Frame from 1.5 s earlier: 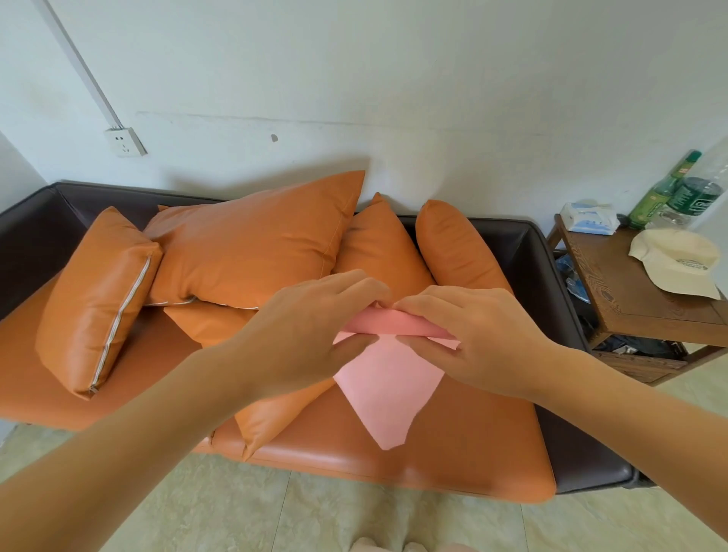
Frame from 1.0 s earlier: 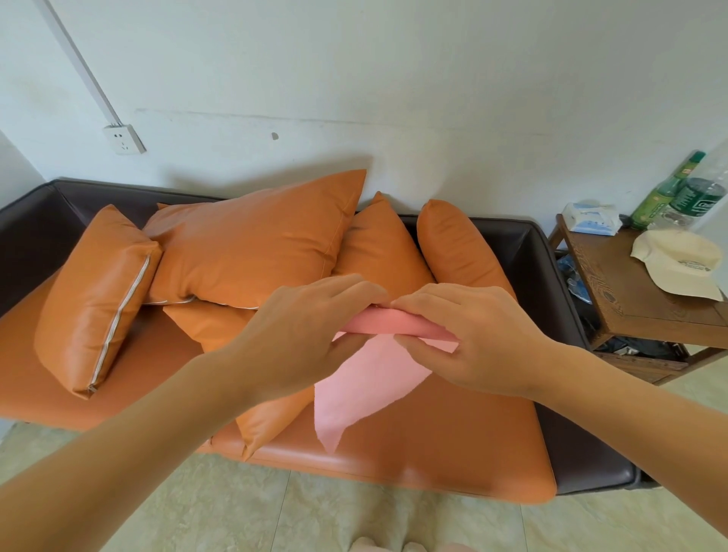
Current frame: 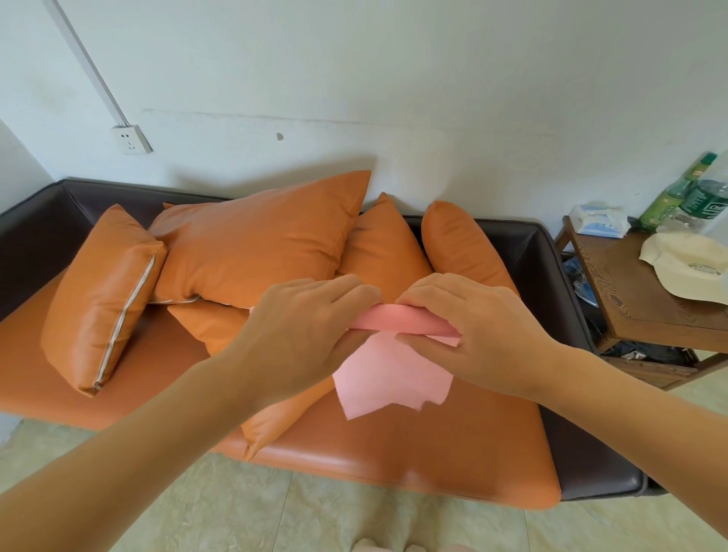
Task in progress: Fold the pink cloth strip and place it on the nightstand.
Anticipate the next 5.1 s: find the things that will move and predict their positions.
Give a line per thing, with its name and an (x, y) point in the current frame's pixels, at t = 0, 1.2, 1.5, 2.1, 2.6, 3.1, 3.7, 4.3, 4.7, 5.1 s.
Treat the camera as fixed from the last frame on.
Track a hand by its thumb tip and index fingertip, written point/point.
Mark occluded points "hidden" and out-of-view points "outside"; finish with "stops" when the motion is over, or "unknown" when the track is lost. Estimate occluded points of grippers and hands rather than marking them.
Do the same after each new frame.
pink cloth: (394, 351) (403, 357) (414, 362) (411, 354) (414, 357) (410, 362) (412, 359) (410, 359) (412, 351) (405, 348)
left hand: (381, 317)/(377, 305) (390, 327)/(400, 301) (400, 335)/(399, 308) (396, 333)/(394, 313) (404, 345)/(395, 323) (401, 342)/(392, 324) (407, 348)/(395, 326) (399, 343)/(394, 322) (405, 352)/(401, 311) (395, 343)/(390, 313)
right hand: (402, 332)/(399, 302) (412, 332)/(408, 296) (415, 324)/(408, 299) (409, 329)/(409, 299) (411, 321)/(411, 305) (409, 333)/(407, 310) (413, 334)/(410, 313) (407, 339)/(407, 311) (409, 327)/(401, 308) (409, 324)/(404, 300)

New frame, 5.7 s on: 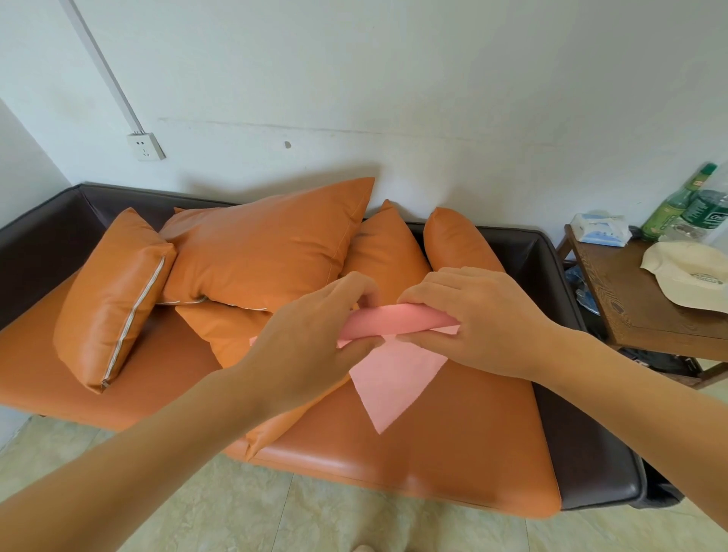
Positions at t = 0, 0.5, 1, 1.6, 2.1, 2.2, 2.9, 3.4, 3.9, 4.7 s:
pink cloth: (394, 344) (398, 340) (408, 341) (403, 337) (407, 334) (408, 331) (405, 348) (383, 353) (374, 339) (375, 319)
left hand: (383, 339)/(379, 304) (393, 335)/(391, 309) (396, 333)/(396, 311) (392, 331)/(401, 302) (389, 341)/(399, 305) (383, 334)/(400, 311) (382, 343)/(385, 326) (373, 360)/(372, 336) (373, 352)/(368, 330) (367, 325)/(370, 306)
right hand: (400, 328)/(401, 304) (405, 327)/(400, 303) (407, 328)/(404, 302) (406, 324)/(404, 296) (416, 325)/(406, 300) (414, 333)/(404, 299) (409, 341)/(403, 319) (394, 343)/(392, 323) (386, 337)/(382, 317) (380, 331)/(375, 304)

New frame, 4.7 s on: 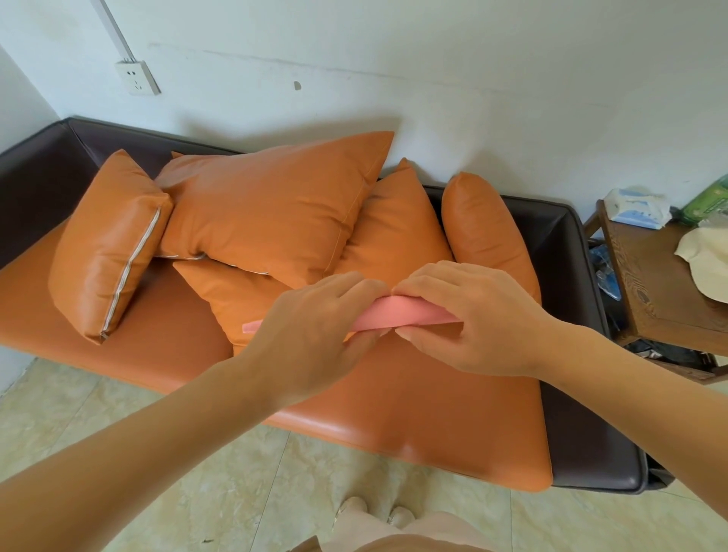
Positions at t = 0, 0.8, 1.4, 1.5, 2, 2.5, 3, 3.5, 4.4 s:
pink cloth: (394, 312) (397, 316) (442, 316) (461, 317) (607, 332) (668, 312) (658, 274) (619, 251) (600, 253)
left hand: (385, 320)/(389, 296) (404, 341)/(389, 312) (452, 333)/(450, 298) (483, 335)/(470, 302) (715, 344)/(698, 325) outside (722, 249)/(722, 240) (666, 227)/(661, 221) (635, 227)/(623, 223)
right hand: (399, 328)/(394, 293) (411, 325)/(404, 301) (469, 322)/(458, 294) (490, 328)/(480, 297) outside/(698, 325) outside outside (677, 234)/(670, 227) (653, 242)/(652, 234)

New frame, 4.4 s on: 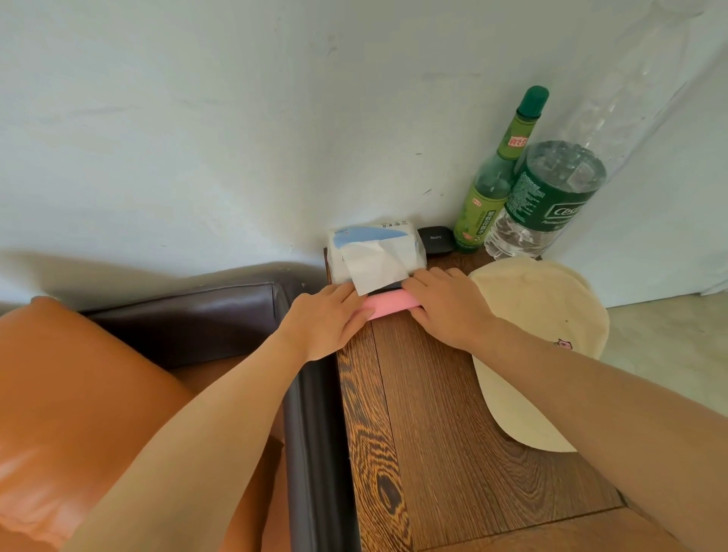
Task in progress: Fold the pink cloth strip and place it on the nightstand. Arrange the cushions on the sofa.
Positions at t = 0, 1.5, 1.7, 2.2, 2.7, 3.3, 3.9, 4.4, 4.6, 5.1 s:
pink cloth: (389, 303) (381, 301) (381, 299) (375, 300) (385, 288) stops
left hand: (367, 309)/(360, 293) (368, 300)/(338, 300) (366, 301)/(339, 297) (348, 316)/(342, 297) (303, 334)/(295, 317) outside outside outside outside outside
right hand: (417, 312)/(412, 297) (408, 314)/(407, 298) (409, 318)/(408, 302) (387, 325)/(384, 305) (317, 332)/(317, 316) (1, 424)/(9, 373) outside outside outside outside

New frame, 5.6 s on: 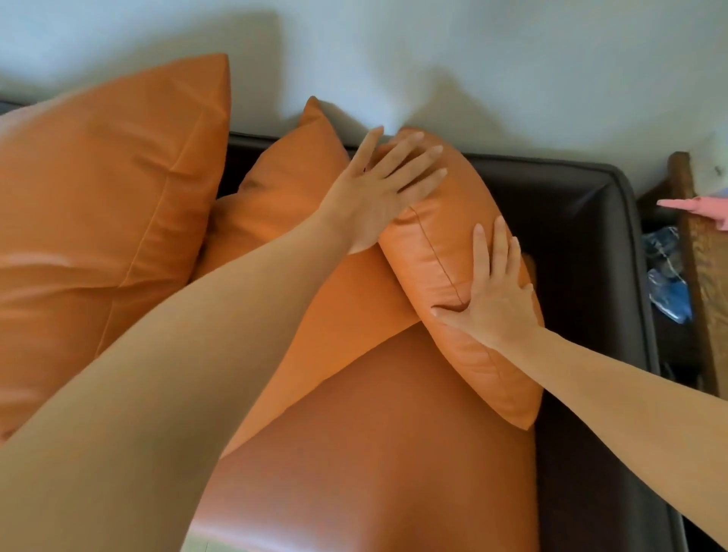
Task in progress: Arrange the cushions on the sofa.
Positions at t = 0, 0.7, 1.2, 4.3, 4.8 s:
left hand: (385, 201)/(447, 168) (397, 240)/(461, 194) (415, 230)/(457, 197) unknown
right hand: (429, 311)/(481, 227) (437, 305)/(471, 232) (498, 296)/(481, 255) unknown

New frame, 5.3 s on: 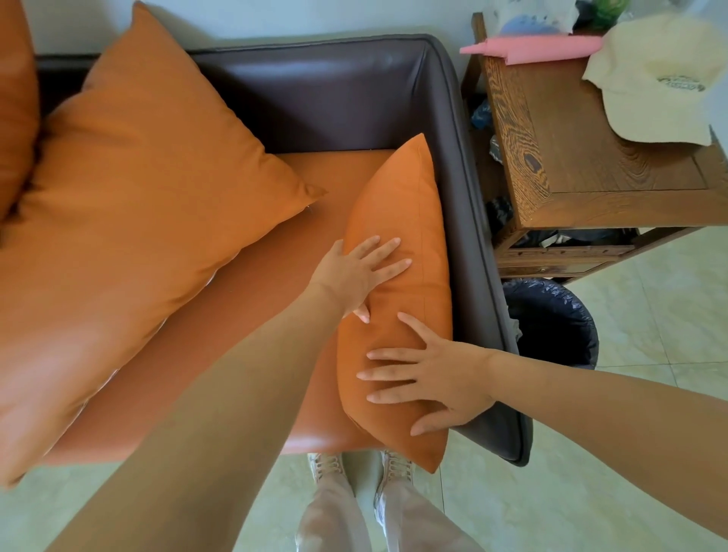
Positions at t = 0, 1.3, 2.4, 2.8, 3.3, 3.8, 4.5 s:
small orange cushion: (397, 302) (222, 400) hidden hidden hidden hidden hidden
left hand: (371, 323)/(412, 257) outside outside outside outside outside outside
right hand: (409, 428)/(369, 392) (1, 365)/(27, 308) outside outside outside outside outside

